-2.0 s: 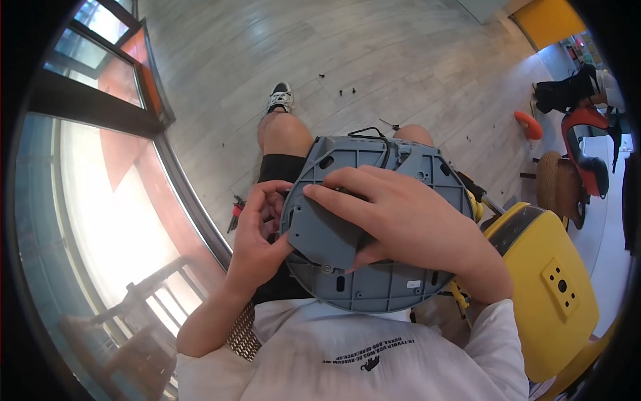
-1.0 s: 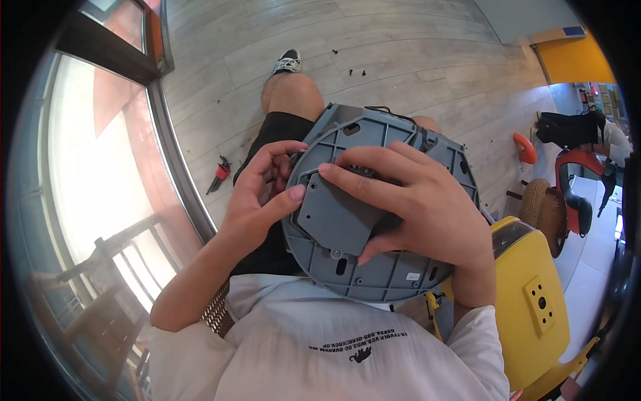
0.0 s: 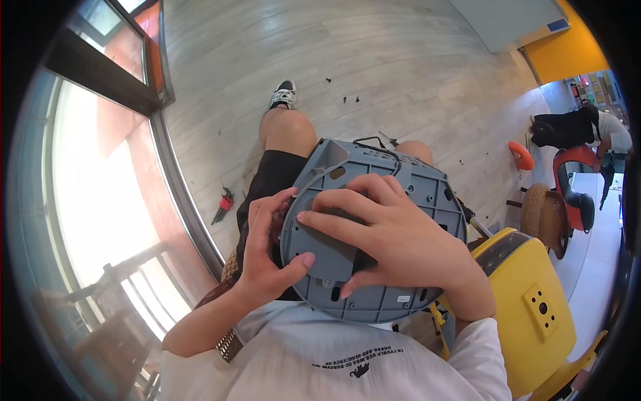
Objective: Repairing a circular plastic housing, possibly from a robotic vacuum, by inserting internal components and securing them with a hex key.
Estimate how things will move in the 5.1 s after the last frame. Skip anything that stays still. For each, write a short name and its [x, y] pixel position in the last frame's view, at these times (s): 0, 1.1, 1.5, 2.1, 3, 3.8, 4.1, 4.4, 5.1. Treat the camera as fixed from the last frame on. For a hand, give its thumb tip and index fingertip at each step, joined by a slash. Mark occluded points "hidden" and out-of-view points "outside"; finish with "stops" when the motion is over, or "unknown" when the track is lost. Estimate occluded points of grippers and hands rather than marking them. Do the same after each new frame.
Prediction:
round gray plastic housing: [373, 229] [366, 231] [345, 233] [369, 223] [401, 227] [351, 221] [369, 228] stops
flat gray cover plate: [327, 247] [334, 232] [363, 247] [338, 224] stops
black L-shaped hex key: hidden hidden hidden hidden [252, 204] [219, 205] [190, 161] [331, 273] [356, 265]
left hand: [310, 256]/[291, 190] [305, 247]/[283, 184] [311, 250]/[318, 202] [227, 155]/[231, 140] [256, 209]/[249, 210] [231, 195]/[232, 198] [195, 168]/[193, 158] [277, 256]/[294, 260] [336, 272]/[348, 259]
right hand: [353, 286]/[309, 220] [370, 200]/[393, 136] [348, 197]/[369, 153] [397, 179]/[407, 143] [506, 137]/[455, 147] [453, 119]/[417, 134] [438, 138]/[432, 125] [363, 299]/[371, 253] [372, 270]/[379, 256]

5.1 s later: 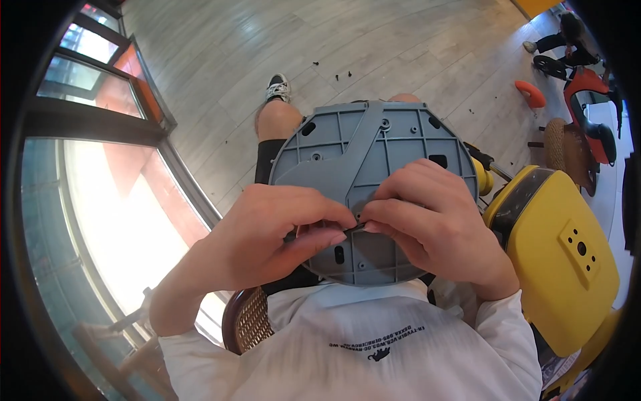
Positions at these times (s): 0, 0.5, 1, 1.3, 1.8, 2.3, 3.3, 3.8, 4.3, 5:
round gray plastic housing: [373, 188] [373, 188] [373, 188] [373, 188] [373, 188] [373, 188] [373, 188] [373, 188] [387, 187] [376, 191]
flat gray cover plate: [322, 182] [322, 182] [322, 182] [322, 182] [322, 182] [322, 182] [338, 144] [318, 148] [328, 133] [326, 166]
black L-shaped hex key: [353, 229] [350, 227] [340, 236] [328, 234] [332, 229] [330, 213] [268, 235] [255, 217] [270, 212] [266, 220]
left hand: [334, 241]/[343, 224] [328, 246]/[333, 229] [319, 260]/[321, 246] [309, 259]/[309, 245] [317, 255]/[315, 244] [312, 250]/[311, 237] [299, 260]/[288, 244] [240, 280]/[221, 265] [287, 252]/[287, 231] [284, 244]/[284, 190]
right hand: [373, 232]/[374, 215] [377, 231]/[370, 213] [375, 237]/[360, 214] [364, 237]/[356, 218] [348, 220]/[345, 206] [337, 194]/[336, 164] [257, 201]/[255, 180] [266, 217]/[263, 195] [280, 217]/[272, 192] [274, 231]/[264, 210]

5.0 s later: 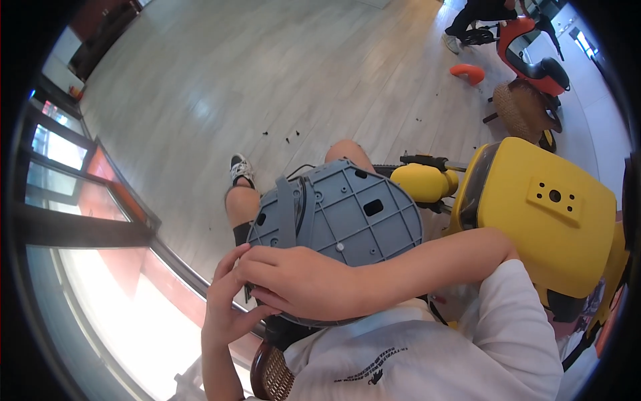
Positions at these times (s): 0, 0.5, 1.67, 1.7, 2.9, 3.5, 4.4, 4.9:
flat gray cover plate: [286, 233] [293, 222] [275, 270] [274, 269] stops
black L-shaped hex key: [247, 291] [251, 290] [253, 218] [262, 209] hidden hidden hidden hidden
left hand: [275, 305]/[259, 263] [282, 303]/[270, 258] [286, 306]/[250, 235] [287, 306]/[250, 235] [288, 310]/[250, 233] [292, 311]/[249, 231] [284, 301]/[260, 242] [276, 299]/[262, 252]
right hand: [257, 297]/[244, 284] [265, 291]/[249, 274] [269, 245]/[255, 231] [274, 232]/[263, 221] [285, 194]/[284, 179] [282, 204]/[289, 175] [285, 207]/[302, 176] [290, 210]/[306, 183]

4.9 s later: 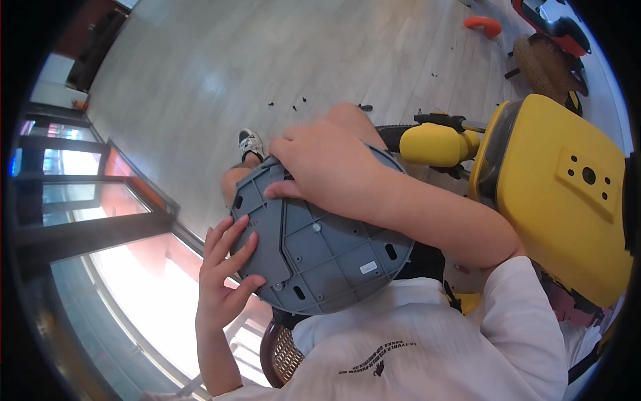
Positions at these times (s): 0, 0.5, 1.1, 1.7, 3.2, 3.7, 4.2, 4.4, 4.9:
round gray plastic housing: [319, 231] [311, 227] [327, 199] [321, 167] [285, 233] [290, 235] stops
flat gray cover plate: [262, 249] [254, 239] hidden hidden [277, 226] [283, 232] stops
black L-shaped hex key: hidden hidden hidden hidden [301, 305] [325, 324] [312, 312] [323, 318] [311, 314]
left hand: [269, 284]/[253, 236] [272, 268]/[228, 188] [260, 247]/[252, 208] [280, 238]/[276, 229] [296, 294]/[301, 288] [314, 310]/[310, 300] [312, 307]/[308, 296] [312, 308]/[307, 295] [309, 311]/[312, 291]
right hand: [271, 193]/[289, 161] [262, 198]/[264, 162] [251, 192]/[243, 163] [305, 214]/[292, 196] [321, 330]/[306, 330] [347, 354]/[337, 336] [354, 335]/[328, 314] [352, 344]/[334, 328] [340, 333]/[327, 321]

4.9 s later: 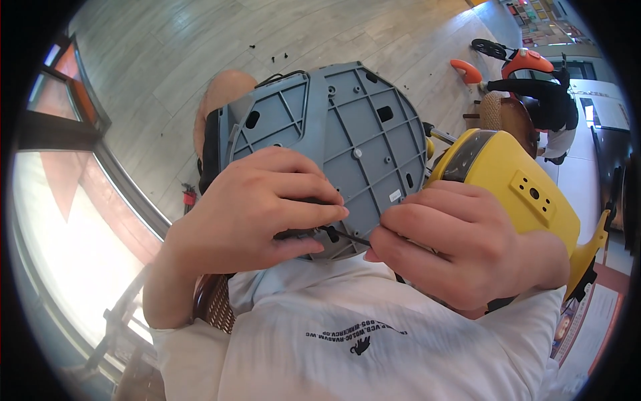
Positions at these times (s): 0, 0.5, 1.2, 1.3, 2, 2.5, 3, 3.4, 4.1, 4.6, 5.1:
round gray plastic housing: [325, 150] [324, 151] [318, 154] [319, 154] [346, 156] [332, 143] [336, 141] [339, 151] [337, 155] [335, 159] [334, 161]
flat gray cover plate: [314, 145] [311, 146] [310, 163] [308, 161] [299, 158] [286, 153] [291, 133] [290, 153] [297, 165] [305, 162] [303, 168]
black L-shaped hex key: [355, 239] [352, 244] [333, 254] hidden hidden hidden hidden hidden hidden [343, 230] hidden
left hand: [312, 248]/[338, 219] [310, 247]/[336, 227] [308, 251]/[320, 240] [310, 248]/[317, 237] [297, 224]/[308, 214] [282, 218]/[292, 206] [283, 219]/[296, 206] [292, 218]/[303, 203] [303, 234]/[313, 211] [316, 222]/[322, 213] [305, 231]/[318, 217]
right hand: [385, 261]/[390, 239] [381, 267]/[383, 249] [385, 275]/[394, 257] [373, 271]/[405, 253] [319, 257]/[319, 255] [298, 254]/[310, 243] [302, 232]/[305, 215] [315, 273]/[327, 264] [370, 247]/[384, 238] [356, 252]/[381, 255] [372, 269]/[376, 258]

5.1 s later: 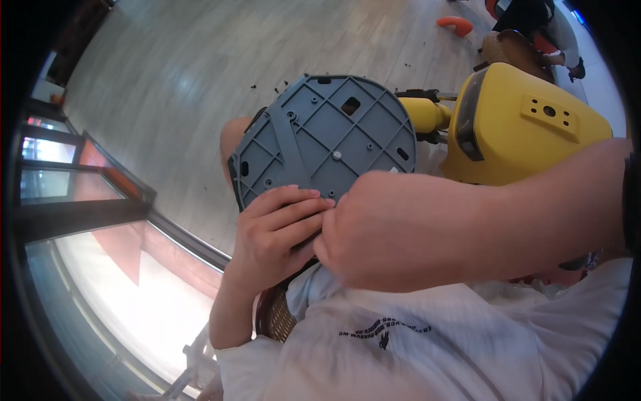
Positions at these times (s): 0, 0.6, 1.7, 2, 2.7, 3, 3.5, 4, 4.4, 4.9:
round gray plastic housing: [322, 162] [300, 134] [332, 133] [319, 123] [322, 124] [312, 122] [319, 120] [317, 122] [315, 116] [330, 111]
flat gray cover plate: [297, 178] [287, 154] [285, 168] [282, 170] [336, 178] [346, 157] [358, 158] [368, 151] [372, 143] [371, 138]
black L-shaped hex key: hidden hidden [373, 80] [345, 53] [276, 34] [241, 48] [270, 4] [367, 26] [393, 92] [373, 96]
left hand: [320, 232]/[323, 216] [305, 227]/[310, 198] [329, 241]/[327, 182] [282, 231]/[288, 129] [326, 219]/[272, 144] [335, 207]/[340, 143] [368, 204]/[364, 143] [375, 186]/[366, 129] [375, 173]/[363, 123] [348, 96]/[359, 87]
right hand: [374, 250]/[376, 237] [361, 194]/[372, 185] [398, 86]/[385, 87] [363, 53]/[348, 58] [295, 28]/[288, 42] [258, 38]/[256, 52] [281, 3]/[281, 19] [377, 46]/[388, 49] [408, 80]/[424, 111] [391, 113]/[396, 129]

